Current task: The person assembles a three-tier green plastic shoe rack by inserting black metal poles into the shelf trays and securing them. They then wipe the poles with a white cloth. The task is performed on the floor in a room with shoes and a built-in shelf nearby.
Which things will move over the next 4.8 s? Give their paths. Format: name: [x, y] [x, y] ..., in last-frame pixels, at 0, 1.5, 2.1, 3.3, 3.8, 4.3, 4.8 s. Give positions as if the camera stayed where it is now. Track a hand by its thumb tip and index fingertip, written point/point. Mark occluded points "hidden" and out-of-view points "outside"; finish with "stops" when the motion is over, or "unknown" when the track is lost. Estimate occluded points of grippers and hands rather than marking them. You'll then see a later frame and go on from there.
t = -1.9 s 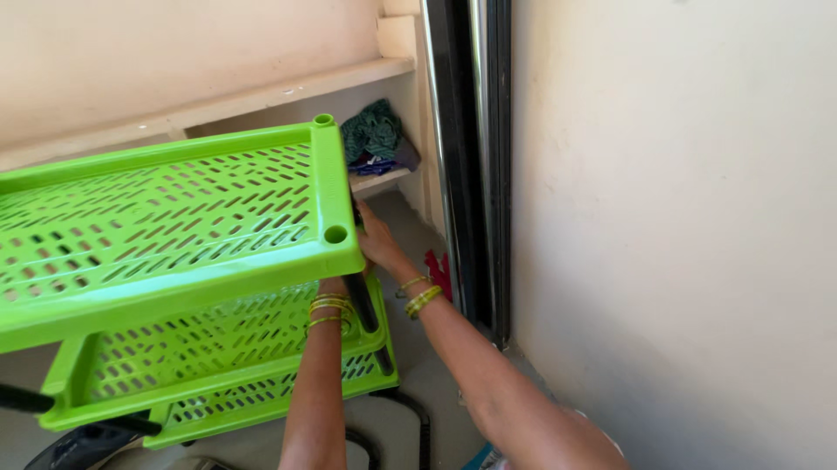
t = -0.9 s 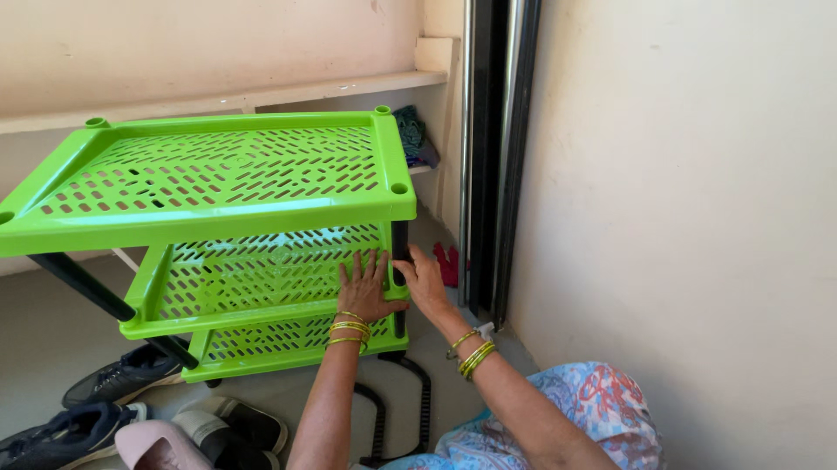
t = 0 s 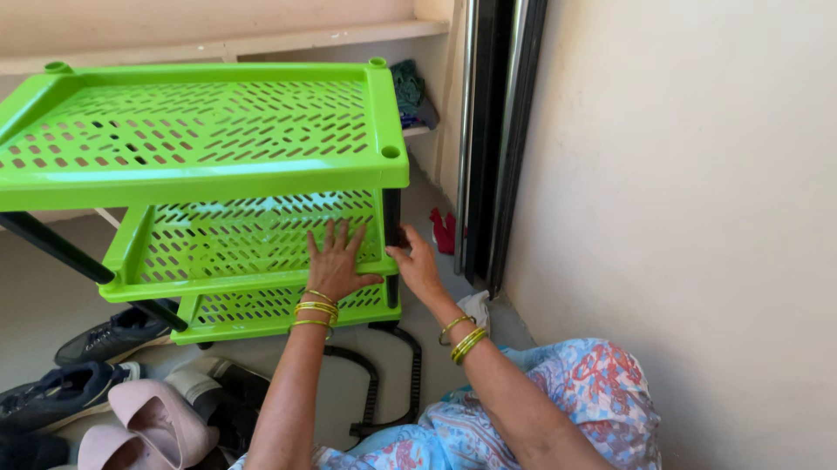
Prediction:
green three-tier plastic shoe rack: [235, 209] [246, 195] [249, 192] [272, 189] [278, 181] [261, 198] [274, 195]
left hand: [384, 281]/[364, 225] [367, 258]/[353, 229] [363, 261]/[352, 224] [263, 294]/[226, 259] [289, 303]/[238, 284] [168, 299]/[124, 309] [167, 287]/[146, 273]
right hand: [389, 250]/[393, 230] [397, 264]/[401, 252] [395, 261]/[402, 251] [404, 232]/[415, 218] [368, 244]/[364, 240] [322, 252]/[324, 234] [295, 283]/[293, 245]

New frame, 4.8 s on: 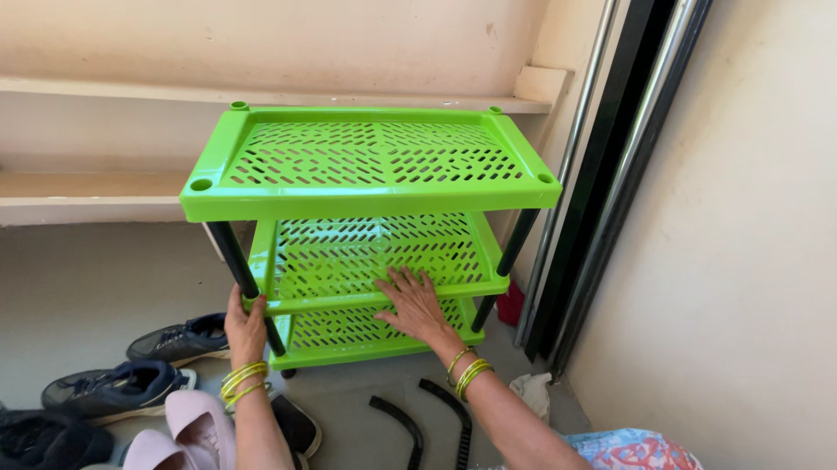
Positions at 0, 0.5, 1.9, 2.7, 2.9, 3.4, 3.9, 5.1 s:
green three-tier plastic shoe rack: [373, 228] [372, 224] [364, 230] [360, 218] [358, 222] [358, 221] [357, 223] [355, 233]
left hand: [262, 296]/[247, 279] [258, 255]/[251, 260] [308, 205]/[304, 217] [361, 290]/[366, 290] [360, 290]/[367, 293] [348, 348]/[346, 352] [364, 334]/[354, 338] [474, 292]/[468, 264]
right hand: [376, 314]/[379, 278] [382, 311]/[378, 278] [457, 316]/[429, 283] [458, 335]/[445, 275] [459, 334]/[444, 273] [454, 335]/[444, 275] [461, 332]/[447, 273] [496, 245]/[505, 237]

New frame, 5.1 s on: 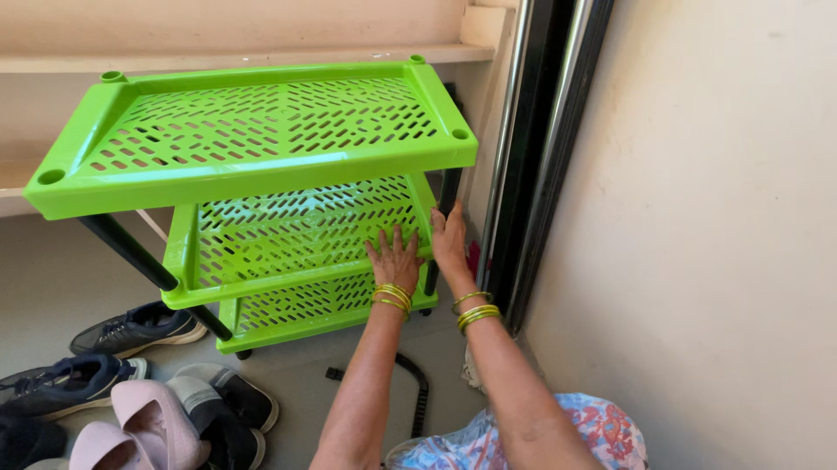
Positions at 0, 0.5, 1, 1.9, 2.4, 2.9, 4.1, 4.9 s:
green three-tier plastic shoe rack: [288, 209] [293, 213] [301, 214] [305, 215] [307, 203] [307, 206] [299, 201] [290, 200]
left hand: [421, 259]/[413, 230] [422, 265]/[414, 233] [419, 276]/[419, 238] [257, 399]/[243, 358] [322, 382]/[314, 347] [214, 304]/[174, 291] [181, 270]/[165, 261] [286, 369]/[271, 342]
right hand: [435, 209]/[446, 200] [428, 211]/[433, 214] [433, 208]/[443, 205] [437, 242]/[449, 221] [438, 259]/[455, 222] [439, 250]/[453, 224] [444, 216]/[450, 203] [444, 275]/[456, 258]

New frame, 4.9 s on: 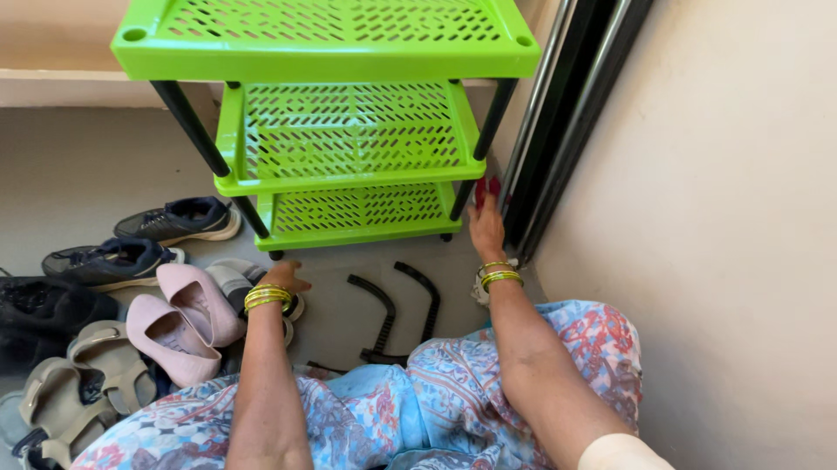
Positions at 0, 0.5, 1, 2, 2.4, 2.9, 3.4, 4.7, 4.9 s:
black curved rack handle: [432, 313] [432, 313] [430, 304] [436, 268] [408, 243] [436, 218] [409, 213] [313, 185] [302, 196]
white cloth: [481, 290] [481, 290] [481, 290] [481, 290] [481, 290] [481, 283] [484, 230] [443, 150] [428, 155]
left hand: [310, 282]/[297, 257] [351, 279]/[343, 256] [355, 280]/[348, 258] [412, 277]/[398, 262] [397, 251]/[376, 245] [426, 235]/[411, 235] [396, 228]/[380, 229] [283, 201]/[295, 205] [313, 213]/[297, 197]
right hand: [469, 208]/[482, 192] [435, 286]/[438, 277] [429, 287]/[431, 275] [468, 220]/[469, 228] [510, 247]/[508, 247] [477, 285]/[486, 282] [479, 236]/[491, 223] [425, 161]/[432, 116] [416, 170]/[419, 131]

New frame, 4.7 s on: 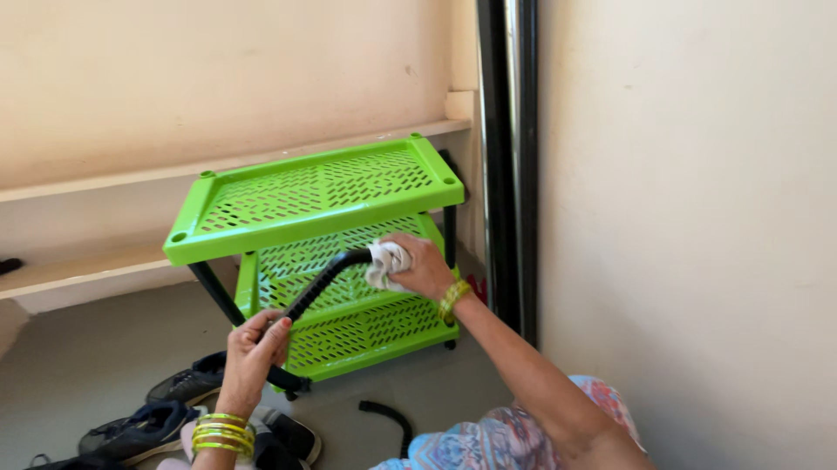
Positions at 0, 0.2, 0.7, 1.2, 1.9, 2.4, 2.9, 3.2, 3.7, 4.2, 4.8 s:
black curved rack handle: [298, 307] [296, 317] [321, 315] [315, 311] [324, 316] [320, 315] [320, 317] [315, 314] [329, 327] [258, 316] [217, 331]
white cloth: [386, 264] [379, 269] [361, 275] [374, 264] [364, 279] [363, 278] [357, 284] [381, 262] [361, 274] [323, 342] [322, 332]
left hand: [286, 320]/[296, 321] [309, 325]/[298, 315] [335, 308]/[333, 312] [333, 305]/[333, 311] [342, 313]/[326, 320] [336, 315]/[319, 322] [338, 320]/[320, 325] [323, 308]/[330, 319] [327, 307]/[336, 302] [245, 300]/[249, 300] [287, 303]/[283, 300]
right hand: [381, 271]/[378, 242] [377, 279]/[373, 252] [372, 285]/[358, 262] [381, 280]/[367, 257] [368, 290]/[356, 263] [364, 294]/[353, 265] [363, 298]/[350, 271] [378, 277]/[373, 247] [365, 294]/[346, 257] [329, 364]/[311, 324] [333, 352]/[312, 320]

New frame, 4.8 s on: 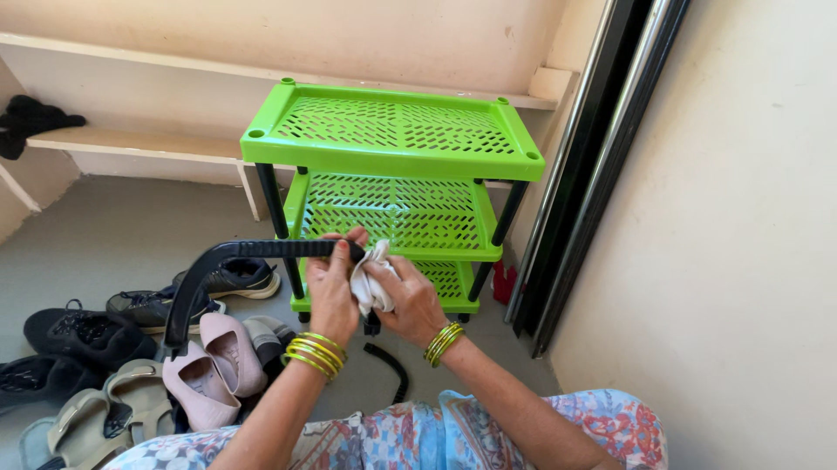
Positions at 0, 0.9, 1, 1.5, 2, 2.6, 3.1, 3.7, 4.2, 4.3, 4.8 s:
black curved rack handle: [268, 248] [298, 231] [291, 238] [286, 229] [380, 275] [375, 285] [379, 280] [374, 280] [376, 278] stops
white cloth: [371, 281] [382, 286] [374, 297] [376, 296] [376, 278] [394, 271] [428, 255] [423, 261] [429, 261] stops
left hand: [341, 242]/[336, 238] [320, 232]/[332, 237] [308, 234]/[323, 238] [292, 236]/[320, 246] [375, 278]/[374, 267] [392, 287]/[393, 274] [384, 287]/[388, 279] [379, 291]/[382, 285] [374, 291]/[376, 289] [367, 283]/[372, 276] [366, 285]/[372, 276]
right hand: [373, 303]/[366, 266] [375, 299]/[381, 267] [374, 302]/[377, 272] [377, 306]/[375, 281] [391, 293]/[385, 262] [408, 285]/[393, 260] [432, 266]/[427, 237] [425, 269]/[423, 246] [429, 267]/[428, 244] stops

